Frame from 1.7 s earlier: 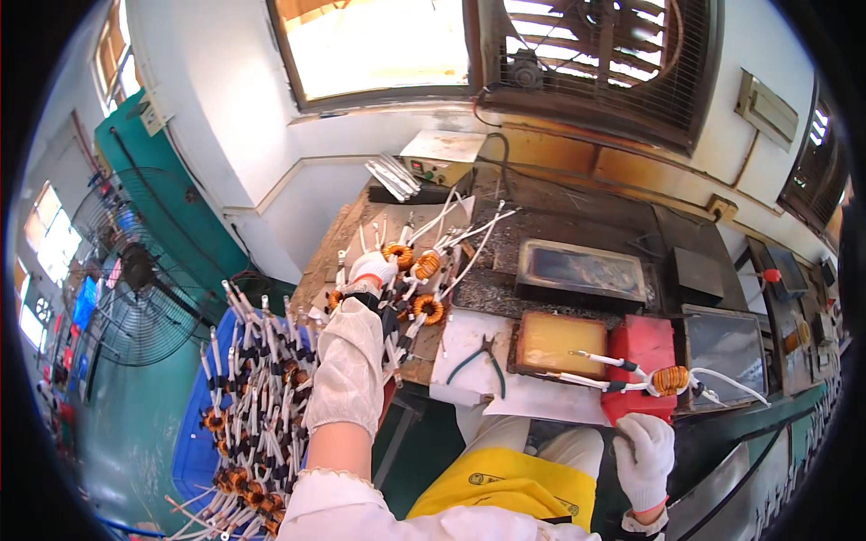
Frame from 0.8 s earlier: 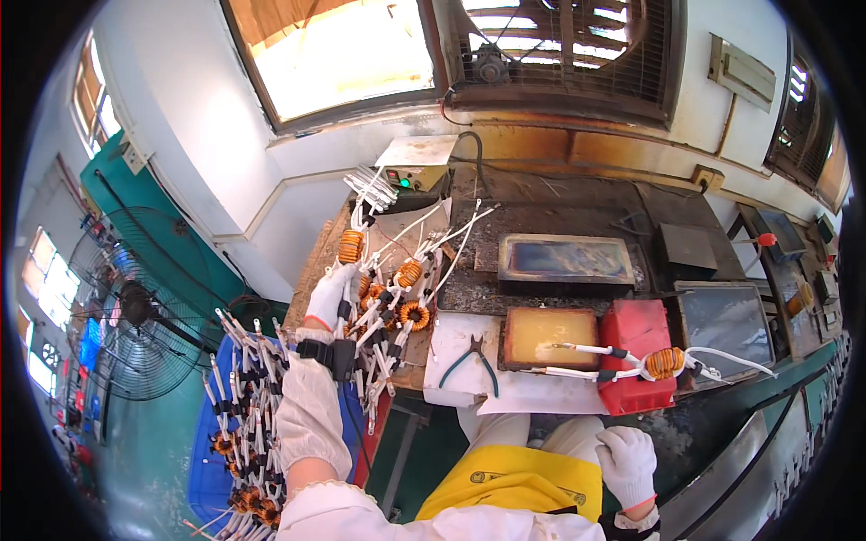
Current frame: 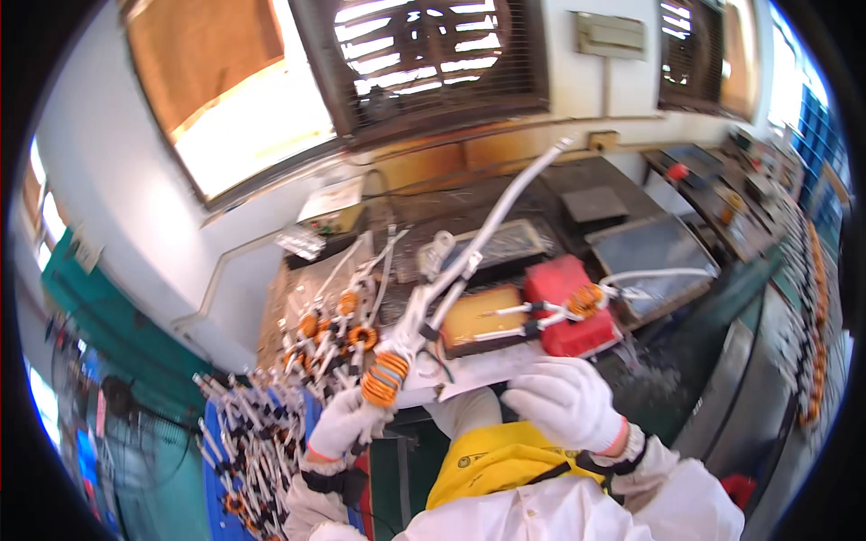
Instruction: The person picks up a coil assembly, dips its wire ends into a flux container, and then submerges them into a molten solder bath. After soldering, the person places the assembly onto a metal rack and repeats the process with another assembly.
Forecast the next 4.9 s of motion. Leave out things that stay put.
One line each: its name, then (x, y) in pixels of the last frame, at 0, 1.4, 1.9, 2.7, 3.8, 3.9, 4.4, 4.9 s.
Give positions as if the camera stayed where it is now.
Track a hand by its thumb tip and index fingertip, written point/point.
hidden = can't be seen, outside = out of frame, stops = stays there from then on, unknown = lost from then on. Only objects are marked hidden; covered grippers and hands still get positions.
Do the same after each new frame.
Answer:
copper coil assembly with white leads: (386, 377) (580, 319) (582, 303) stops
copper coil assembly with white leads: (583, 302) (575, 290) (585, 283) (573, 285) stops
left hand: (384, 407)/(391, 404) (549, 312)/(547, 300) (586, 314)/(574, 281) (562, 328)/(562, 286) (455, 342)/(466, 329) (454, 344)/(465, 332) (537, 329)/(534, 306) (547, 300)/(542, 288)
right hand: (531, 410)/(516, 396) (594, 326)/(587, 300) (595, 320)/(588, 289) (588, 312)/(580, 272) stops

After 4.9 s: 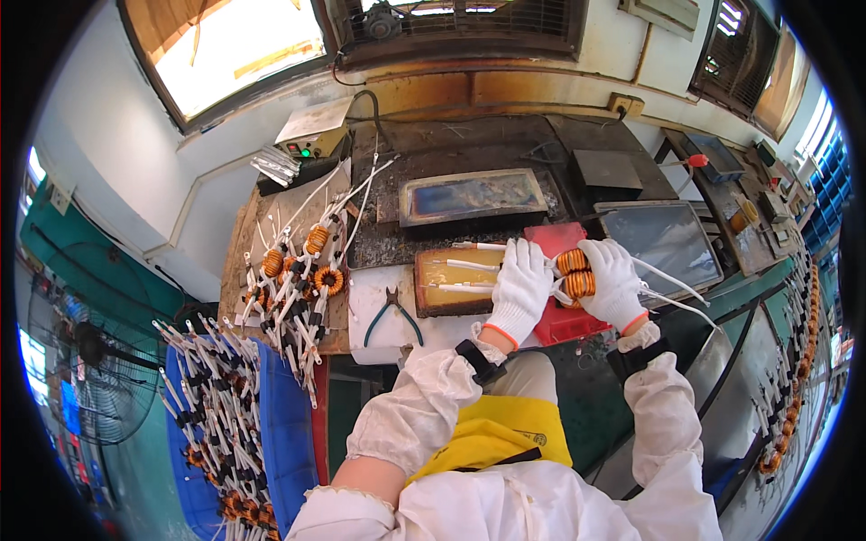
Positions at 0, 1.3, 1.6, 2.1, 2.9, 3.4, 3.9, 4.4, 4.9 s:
copper coil assembly with white leads: (579, 284) (571, 280) (569, 280) (568, 280) (579, 283) (575, 261) (564, 240) (559, 235) (556, 234)
copper coil assembly with white leads: (572, 261) (566, 257) (565, 258) (564, 258) (575, 260) (579, 242) (574, 225) (570, 221) (568, 220)
left hand: (539, 268)/(535, 254) (529, 276)/(529, 266) (529, 277)/(528, 268) (529, 277)/(527, 268) (537, 272)/(537, 263) (559, 249)/(559, 239) (553, 228)/(557, 220) (547, 226)/(556, 214) (547, 225)/(555, 211)
right hand: (584, 286)/(585, 246) (581, 284)/(577, 242) (578, 285)/(577, 244) (578, 283)/(575, 244) (585, 290)/(587, 244) (576, 268)/(587, 229) (568, 245)/(585, 215) (564, 236)/(582, 217) (562, 232)/(580, 216)

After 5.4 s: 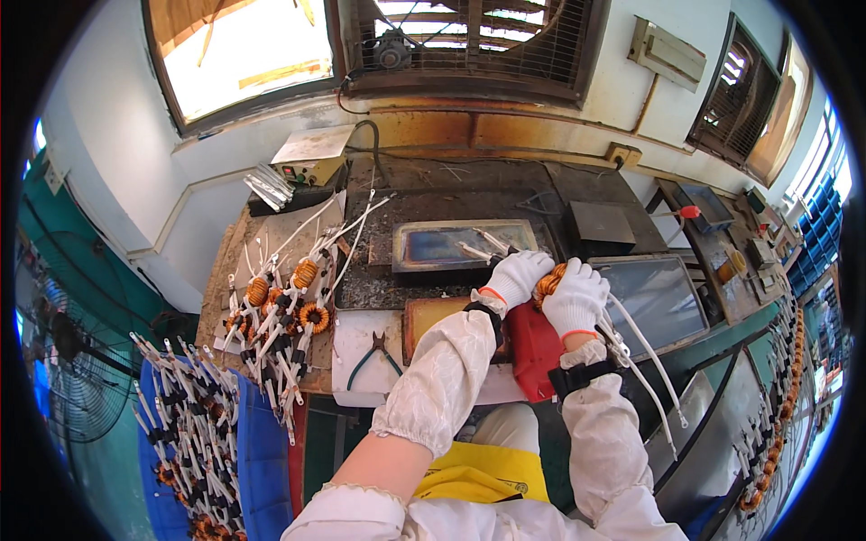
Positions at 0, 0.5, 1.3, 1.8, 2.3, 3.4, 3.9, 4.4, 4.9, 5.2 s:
left hand: (536, 278)/(547, 264) (534, 274)/(544, 262) (532, 276)/(546, 262) (532, 275)/(545, 264) (532, 276)/(545, 262) (537, 276)/(548, 265) (536, 278)/(549, 265) (537, 278)/(548, 265) (532, 270)/(535, 257) (532, 266)/(538, 247)

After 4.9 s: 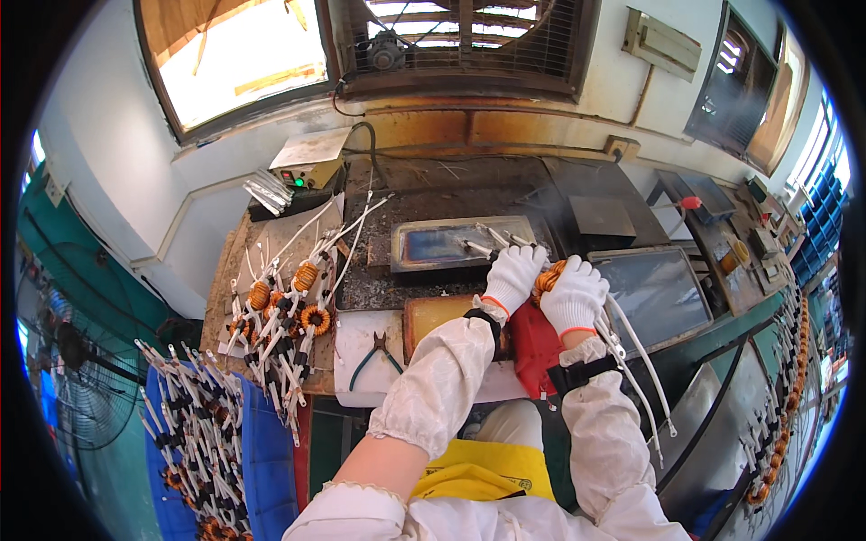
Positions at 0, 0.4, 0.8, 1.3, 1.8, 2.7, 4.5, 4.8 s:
copper coil assembly with white leads: (545, 281) (545, 280) (546, 281) (552, 287) (551, 287) (563, 310) (572, 330) (569, 331)
copper coil assembly with white leads: (558, 270) (558, 269) (560, 270) (564, 274) (564, 274) (577, 297) (594, 320) (594, 321)
left hand: (531, 267)/(534, 253) (531, 263)/(537, 243) (531, 263)/(539, 240) (536, 266)/(542, 242) (535, 276)/(536, 253) (541, 350)/(545, 330) (588, 344)/(561, 308) (584, 345)/(559, 310)
right hand: (554, 284)/(574, 269) (553, 281)/(574, 267) (553, 281)/(575, 268) (558, 289)/(578, 272) (554, 294)/(580, 263) (560, 314)/(590, 292) (591, 346)/(608, 315) (588, 336)/(607, 314)

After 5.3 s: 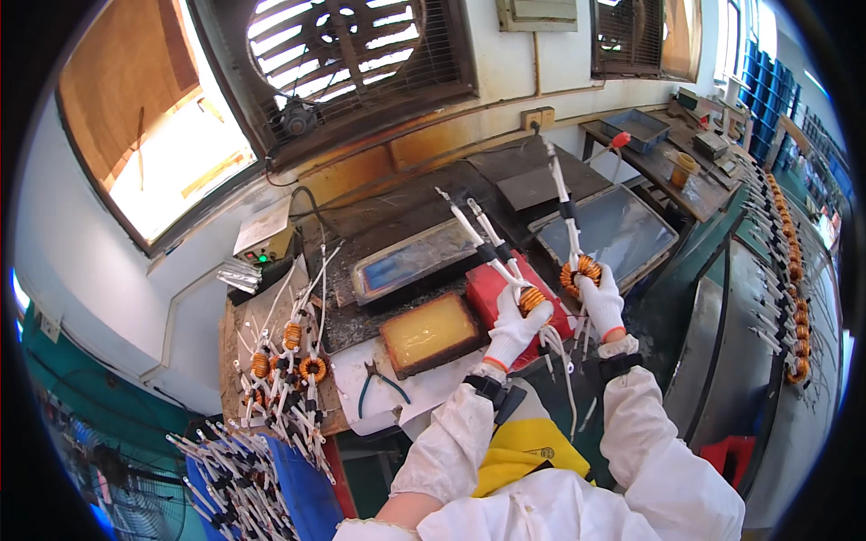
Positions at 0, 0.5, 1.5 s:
copper coil assembly with white leads: (582, 275) (612, 286) (651, 319)
right hand: (580, 276)/(590, 265) (613, 293)/(626, 278) (651, 325)/(661, 312)

